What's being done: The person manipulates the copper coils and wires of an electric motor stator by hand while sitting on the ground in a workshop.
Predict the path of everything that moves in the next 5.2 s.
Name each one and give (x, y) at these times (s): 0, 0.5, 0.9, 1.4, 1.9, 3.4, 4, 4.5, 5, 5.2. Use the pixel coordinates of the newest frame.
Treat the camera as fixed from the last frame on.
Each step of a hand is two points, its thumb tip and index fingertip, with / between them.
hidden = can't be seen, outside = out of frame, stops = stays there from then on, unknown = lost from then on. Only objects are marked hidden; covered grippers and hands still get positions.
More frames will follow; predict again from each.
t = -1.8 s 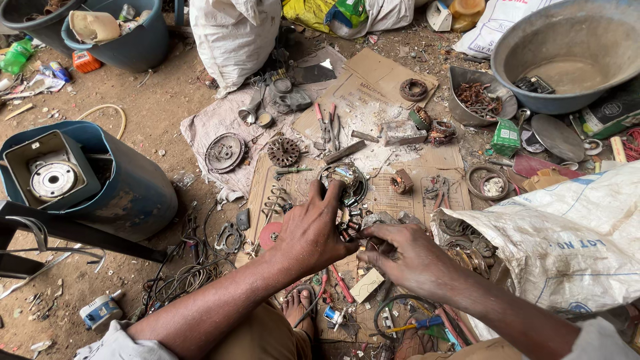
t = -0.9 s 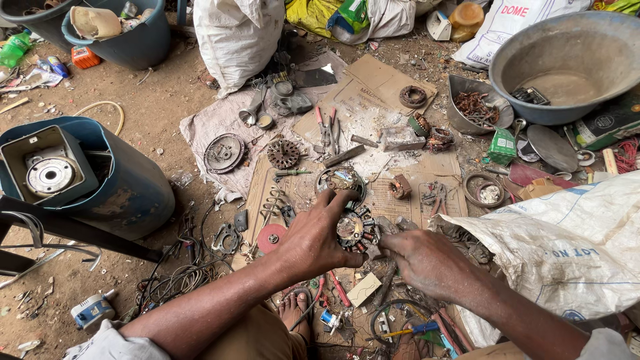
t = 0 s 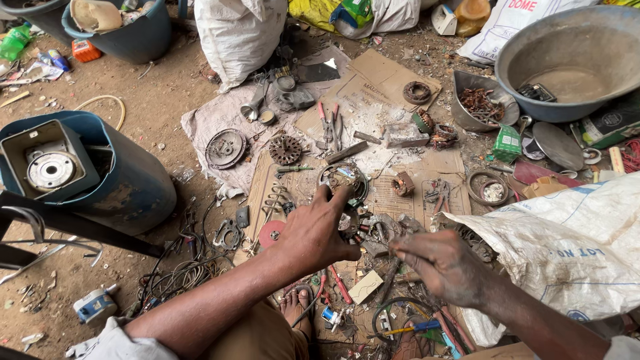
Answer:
left hand: (351, 256)/(345, 193) (366, 267)/(359, 193) (360, 255)/(349, 182) (357, 253)/(348, 183) (347, 255)/(346, 189) (347, 254)/(352, 192) (349, 259)/(355, 190) (357, 252)/(348, 183) (352, 252)/(347, 184) (341, 253)/(349, 191)
right hand: (405, 253)/(387, 244) (412, 223)/(403, 223) (383, 253)/(382, 223) (393, 238)/(388, 231) (405, 264)/(397, 261) (398, 229)/(393, 221) (419, 222)/(415, 221) (383, 249)/(372, 240) (389, 277)/(381, 276) (422, 231)/(411, 225)

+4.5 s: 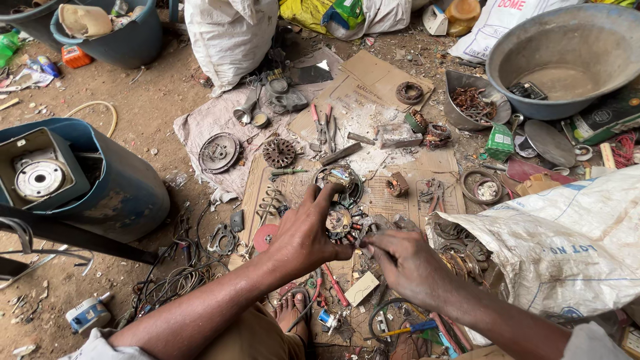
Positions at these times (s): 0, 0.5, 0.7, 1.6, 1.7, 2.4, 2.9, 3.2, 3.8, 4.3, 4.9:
left hand: (348, 254)/(338, 185) (343, 255)/(337, 186) (332, 256)/(339, 193) (340, 261)/(343, 196) (351, 260)/(347, 190) (349, 253)/(340, 182) (343, 256)/(343, 187) (347, 253)/(340, 181) (336, 248)/(330, 179) (345, 245)/(333, 174) (341, 253)/(342, 184)
right hand: (375, 250)/(364, 241) (381, 278)/(373, 278) (413, 232)/(402, 225) (393, 232)/(384, 222) (387, 251)/(378, 248) (381, 265)/(381, 244) (387, 240)/(375, 232) (377, 268)/(368, 263) (399, 273)/(388, 266) (391, 284)/(383, 282) (385, 227)/(374, 221)

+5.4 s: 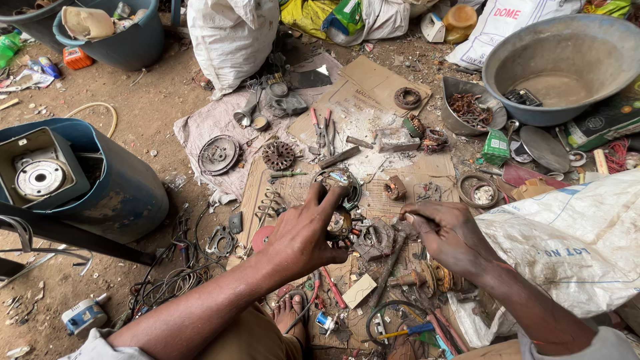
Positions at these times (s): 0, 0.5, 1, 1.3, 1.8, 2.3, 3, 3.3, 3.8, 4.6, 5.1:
round motor stator with copper coils: (337, 225) (333, 214) (326, 212) (323, 201) (333, 214) (342, 220) (338, 225) (331, 217) (335, 221) (338, 223) (338, 227)
left hand: (342, 258)/(343, 190) (348, 245)/(335, 183) (334, 246)/(326, 184) (343, 234)/(327, 172) (344, 247)/(335, 178) (348, 255)/(341, 188) (342, 258)/(342, 191) (341, 253)/(331, 184) (342, 258)/(340, 192) (346, 255)/(345, 191) (340, 255)/(347, 193)
right hand: (408, 223)/(400, 217) (418, 254)/(401, 247) (433, 215)/(423, 211) (407, 263)/(394, 261) (436, 216)/(429, 167) (376, 240)/(372, 235) (404, 233)/(396, 226) (411, 249)/(399, 241) (413, 238)/(401, 239) (388, 232)/(381, 223) (415, 222)/(407, 212)

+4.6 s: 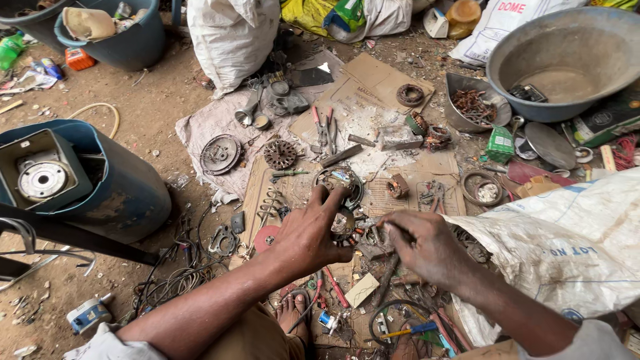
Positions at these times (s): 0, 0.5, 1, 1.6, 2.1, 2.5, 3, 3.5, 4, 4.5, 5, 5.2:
round motor stator with copper coils: (339, 224) (339, 228) (332, 219) (332, 215) (339, 226) (337, 221) (331, 211) (338, 216) (336, 222) (338, 226) (331, 219) (343, 228)
left hand: (347, 257)/(346, 191) (341, 257)/(348, 194) (336, 254)/(342, 188) (340, 249)/(337, 181) (336, 253)/(346, 193) (344, 253)/(339, 188) (338, 244)/(331, 178) (348, 251)/(338, 176) (339, 255)/(342, 190) (339, 258)/(348, 190) (332, 254)/(337, 190) (344, 262)/(352, 194)
right hand: (389, 233)/(383, 224) (417, 223)/(409, 213) (429, 222)/(420, 213) (386, 270)/(377, 228) (380, 243)/(378, 240) (392, 272)/(376, 267) (394, 285)/(381, 290) (390, 270)/(383, 252) (383, 240)/(376, 233) (411, 227)/(401, 220) (431, 223)/(419, 229) (407, 225)/(403, 220)

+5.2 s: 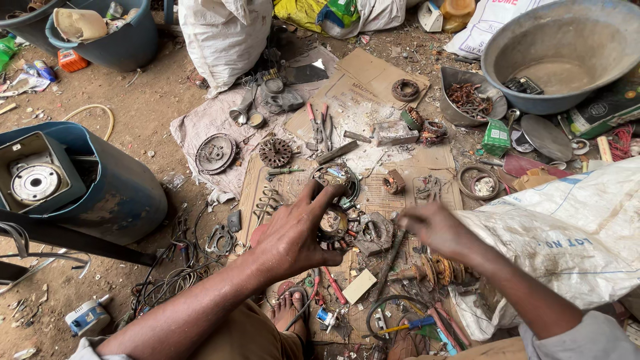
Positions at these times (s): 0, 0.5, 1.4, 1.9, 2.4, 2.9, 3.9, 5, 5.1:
round motor stator with copper coils: (333, 224) (325, 220) (331, 219) (332, 228) (329, 222) (324, 220) (308, 213) (330, 222) (332, 225)
left hand: (335, 259)/(342, 190) (332, 252)/(328, 186) (340, 252)/(335, 182) (332, 264)/(339, 197) (334, 257)/(333, 189) (329, 248)/(332, 185) (320, 244)/(312, 173) (334, 252)/(337, 186) (334, 261)/(339, 197)
right hand: (400, 220)/(397, 215) (362, 252)/(355, 249) (378, 266)/(371, 270) (395, 233)/(394, 219) (385, 248)/(364, 240) (388, 240)/(378, 240) (409, 252)/(387, 238) (380, 237)/(370, 234) (379, 228)/(371, 223)

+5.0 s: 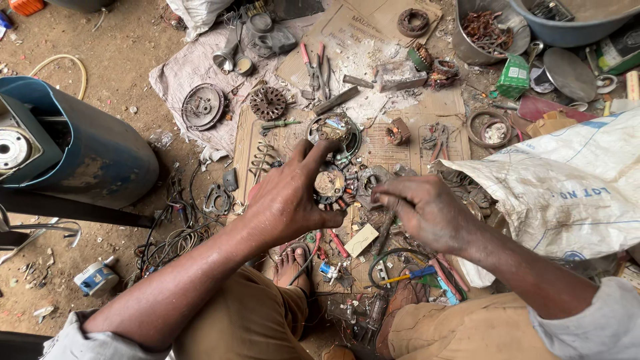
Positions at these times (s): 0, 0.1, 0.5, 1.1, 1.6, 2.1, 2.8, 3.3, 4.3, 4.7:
round motor stator with copper coils: (329, 186) (332, 190) (324, 188) (325, 188) (311, 180) (331, 189) (321, 186) (319, 184) (327, 187) (329, 191)
left hand: (334, 219)/(336, 143) (334, 229)/(339, 157) (330, 225)/(329, 153) (328, 225)/(332, 151) (315, 210)/(316, 140) (336, 224)/(335, 146) (329, 223)/(326, 148) (321, 219)/(323, 148) (340, 225)/(338, 144) (333, 232)/(337, 149)
right hand: (385, 200)/(374, 195) (384, 190)/(375, 184) (399, 193)/(389, 186) (404, 179)/(398, 175) (425, 177)/(418, 176) (368, 203)/(361, 196) (397, 217)/(386, 212) (402, 213)/(388, 212) (381, 205)/(369, 200) (399, 192)/(391, 195)

